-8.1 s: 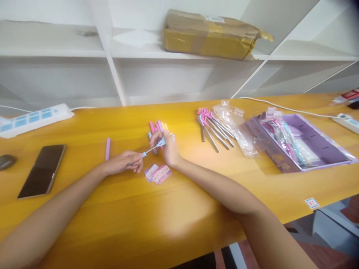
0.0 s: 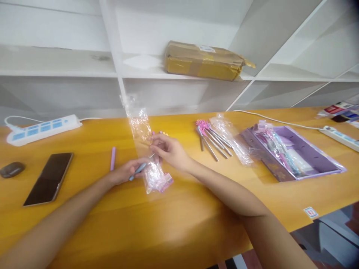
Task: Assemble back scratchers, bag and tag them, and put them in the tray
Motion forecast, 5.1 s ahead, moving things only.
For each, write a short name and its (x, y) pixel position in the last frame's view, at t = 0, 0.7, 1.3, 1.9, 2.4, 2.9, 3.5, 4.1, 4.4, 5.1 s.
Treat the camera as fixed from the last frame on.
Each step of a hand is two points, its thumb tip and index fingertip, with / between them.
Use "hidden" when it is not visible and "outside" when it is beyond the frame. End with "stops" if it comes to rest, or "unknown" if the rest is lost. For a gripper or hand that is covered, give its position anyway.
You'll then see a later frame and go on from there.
blue telescopic back scratcher: (146, 157) (144, 155) (149, 153) (154, 164) (153, 160) (157, 156) (153, 158) (152, 157) (147, 156) (139, 151)
clear plastic bag: (142, 142) (139, 138) (141, 149) (125, 140) (122, 139) (126, 140) (127, 140) (120, 138) (129, 143) (124, 141)
right hand: (151, 148)/(149, 141) (147, 153)/(148, 156) (155, 142)/(157, 150) (152, 165)/(161, 171) (152, 161)/(161, 167) (156, 157)/(160, 163) (151, 160)/(158, 166) (157, 166)/(165, 171) (151, 165)/(162, 173) (159, 174)/(169, 172)

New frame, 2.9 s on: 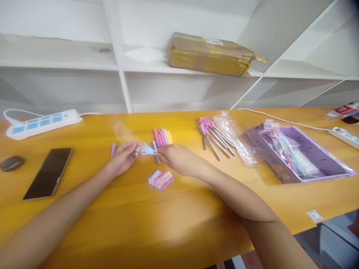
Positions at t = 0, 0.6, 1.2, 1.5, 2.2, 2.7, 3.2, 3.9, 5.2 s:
blue telescopic back scratcher: (157, 154) (154, 156) (153, 154) (147, 153) (139, 148) (140, 149) (133, 146) (130, 137) (136, 141)
clear plastic bag: (126, 137) (127, 136) (120, 134) (129, 139) (124, 137) (128, 139) (125, 137) (130, 137) (133, 135)
left hand: (138, 144)/(137, 148) (138, 145)/(139, 147) (133, 141)/(134, 145) (140, 148)/(140, 150) (138, 145)/(138, 147) (139, 147)/(140, 149) (147, 159)/(148, 159) (146, 156)/(146, 153) (148, 161)/(147, 152)
right hand: (156, 155)/(160, 161) (151, 157)/(158, 164) (157, 164)/(165, 169) (151, 163)/(162, 171) (159, 172)/(170, 170) (160, 172)/(168, 169) (149, 170)/(157, 161) (155, 174)/(150, 156) (150, 151)/(152, 144)

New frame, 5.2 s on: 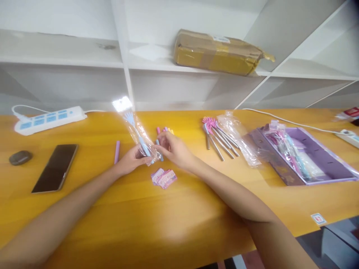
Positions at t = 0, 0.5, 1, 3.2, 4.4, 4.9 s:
blue telescopic back scratcher: (139, 138) (158, 157) (160, 157) (159, 209) (163, 219) (166, 223)
clear plastic bag: (137, 132) (156, 149) (158, 148) (161, 208) (165, 217) (167, 218)
pink paper tag: (167, 179) hidden hidden (168, 177) (174, 163) (176, 156)
left hand: (151, 158)/(150, 150) (164, 184)/(166, 177) (164, 184)/(167, 176) (153, 158)/(153, 153) (155, 159)/(148, 160) (160, 166)/(161, 164)
right hand: (153, 149)/(156, 142) (165, 186)/(169, 185) (168, 181)/(176, 184) (172, 180)/(170, 176) (177, 161)/(180, 160) (181, 161)/(180, 160)

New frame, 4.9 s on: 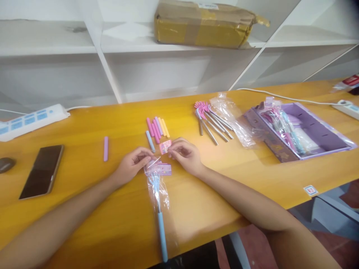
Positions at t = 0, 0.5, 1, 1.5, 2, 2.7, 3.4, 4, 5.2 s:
pink paper tag: (165, 147) (163, 150) (161, 150) (159, 152) (158, 155) (157, 161) (156, 166) stops
left hand: (150, 158)/(152, 157) (150, 158)/(153, 158) (146, 157)/(155, 155) (144, 155)/(154, 157) (143, 153)/(155, 154) (143, 154)/(157, 154) (144, 154)/(158, 156) (144, 153)/(158, 154) (154, 171)/(159, 164)
right hand: (171, 152)/(170, 151) (168, 154)/(167, 153) (168, 153)/(168, 149) (168, 154)/(165, 150) (168, 155)/(164, 153) (167, 160)/(159, 157) (167, 164)/(157, 163) (167, 162)/(160, 152) (165, 169)/(160, 168)

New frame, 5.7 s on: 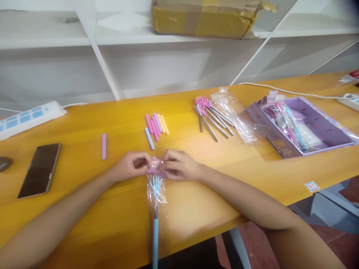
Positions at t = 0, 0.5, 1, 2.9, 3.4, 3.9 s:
blue telescopic back scratcher: (156, 220) (156, 220) (153, 208) hidden (305, 125) (305, 125)
clear plastic bag: (157, 213) (157, 213) (155, 202) hidden (304, 123) (304, 123)
pink paper tag: (156, 164) (156, 163) (150, 155) hidden hidden hidden
left hand: (150, 167)/(151, 168) (152, 169)/(147, 166) (148, 160)/(141, 157) (139, 148)/(146, 149) (141, 153)/(145, 155) (149, 162)/(158, 151)
right hand: (163, 171)/(159, 169) (163, 171)/(157, 168) (161, 179)/(163, 181) unknown

